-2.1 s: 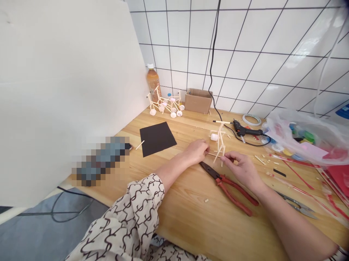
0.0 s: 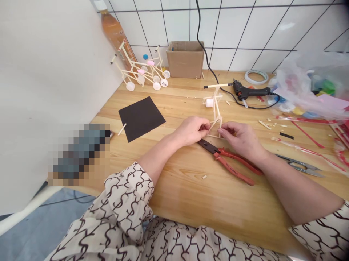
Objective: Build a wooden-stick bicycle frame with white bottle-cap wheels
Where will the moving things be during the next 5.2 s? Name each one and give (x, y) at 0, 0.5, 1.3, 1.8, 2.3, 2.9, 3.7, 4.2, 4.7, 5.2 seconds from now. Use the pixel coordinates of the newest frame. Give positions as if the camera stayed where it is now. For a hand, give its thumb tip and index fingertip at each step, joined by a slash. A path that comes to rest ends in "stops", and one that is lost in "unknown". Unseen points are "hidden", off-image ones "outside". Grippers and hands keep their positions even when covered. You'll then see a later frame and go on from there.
wooden-stick bicycle frame: (216, 109) (217, 110) (219, 107) (221, 107) (224, 105) (222, 106) (229, 108) (230, 108) (231, 106) (234, 105)
right hand: (218, 130)/(221, 137) (218, 130)/(221, 137) (219, 131)/(220, 136) (219, 130)/(221, 138) (222, 127)/(221, 132) (220, 98)/(216, 95) (228, 98)/(225, 103) (230, 100)/(227, 103) (228, 131)/(227, 132) (226, 124)/(221, 121)

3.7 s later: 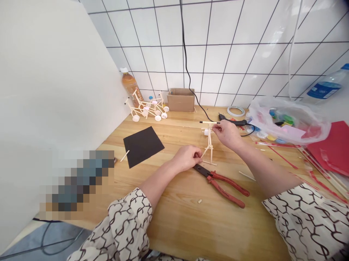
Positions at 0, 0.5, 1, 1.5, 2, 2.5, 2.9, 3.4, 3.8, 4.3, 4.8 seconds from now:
left hand: (201, 161)/(200, 162) (201, 161)/(201, 162) (201, 161)/(201, 162) (205, 157)/(203, 157) (208, 152)/(206, 152) (206, 150)/(205, 152) (205, 150)/(205, 152) (205, 151)/(206, 146) (204, 150)/(208, 146) (204, 150)/(208, 146) (204, 152)/(206, 148)
right hand: (214, 129)/(212, 132) (216, 130)/(214, 132) (216, 155)/(216, 156) (214, 150)/(211, 147) (211, 148)/(208, 149) (210, 148)/(205, 149) stops

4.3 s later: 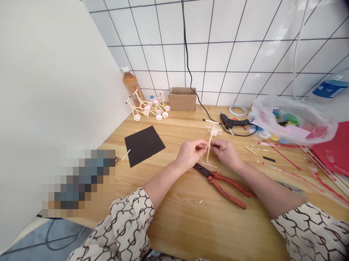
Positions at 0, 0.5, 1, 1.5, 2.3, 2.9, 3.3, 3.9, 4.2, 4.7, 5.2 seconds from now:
left hand: (205, 150)/(209, 146) (205, 152)/(207, 148) (204, 151)/(208, 148) (202, 156)/(203, 155) (205, 153)/(208, 153) (205, 154)/(207, 154) (201, 134)/(200, 128) (212, 121)/(212, 121) (210, 122)/(211, 121) (207, 122)/(207, 120) (206, 157)/(204, 153)
right hand: (211, 147)/(205, 149) (211, 147)/(205, 149) (210, 147)/(206, 149) (209, 159)/(210, 160) (208, 157)/(213, 163) (210, 157)/(213, 163) stops

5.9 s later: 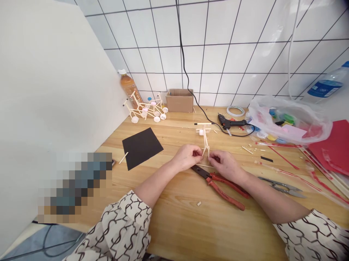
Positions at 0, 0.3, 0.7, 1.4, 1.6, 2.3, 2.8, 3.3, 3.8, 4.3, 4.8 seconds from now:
left hand: (202, 158)/(202, 160) (202, 158)/(201, 160) (202, 158)/(201, 160) (202, 159)/(201, 161) (202, 159)/(201, 161) (202, 160)/(201, 161) (198, 161)/(198, 161) (196, 162)/(197, 164) stops
right hand: (210, 159)/(211, 165) (210, 159)/(210, 162) (217, 169)/(216, 170) (215, 164)/(214, 168) (215, 164)/(214, 168) (216, 164)/(215, 167) (218, 164)/(216, 168) stops

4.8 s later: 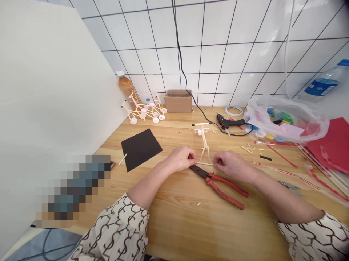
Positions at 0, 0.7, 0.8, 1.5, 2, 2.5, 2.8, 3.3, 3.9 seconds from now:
wooden axle stick: (205, 164) (206, 163) (206, 163) (205, 164) (205, 164) (205, 165) (207, 164) (227, 183) (239, 198)
left hand: (195, 162)/(195, 164) (195, 162)/(196, 163) (195, 162)/(196, 163) (196, 162)/(195, 163) (195, 161)/(195, 163) (195, 161)/(194, 163) (195, 157)/(193, 159) (223, 183)/(225, 186) (236, 199)/(236, 205)
right hand: (219, 165)/(216, 168) (220, 164)/(218, 167) (221, 164)/(218, 167) (220, 165)/(217, 167) (219, 165)/(217, 167) (219, 166)/(216, 169) (224, 165)/(220, 168) (239, 185)/(240, 192) (284, 140)/(278, 143)

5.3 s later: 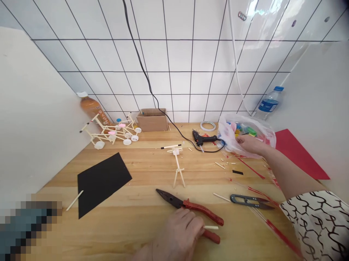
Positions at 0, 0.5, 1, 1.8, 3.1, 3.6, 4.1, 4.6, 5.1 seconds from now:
wooden axle stick: (207, 227) (207, 228) (208, 229) (208, 229) (207, 228) (205, 225) (181, 200) (177, 201) (178, 203)
plastic bag of bottle caps: (246, 136) (249, 135) (248, 137) (246, 139) (244, 145) stops
white bottle cap: hidden hidden hidden hidden (247, 143) (248, 144) (197, 208) (182, 209) (184, 210)
white bottle cap: hidden hidden hidden hidden hidden (256, 143) (203, 207) (193, 204) (190, 209)
left hand: (204, 230)/(204, 237) (202, 230)/(202, 237) (203, 230)/(202, 237) (200, 230)/(202, 239) (204, 229)/(205, 238) (200, 225)/(204, 233) (191, 218)/(190, 201) (189, 223)/(185, 206) (191, 226)/(187, 207)

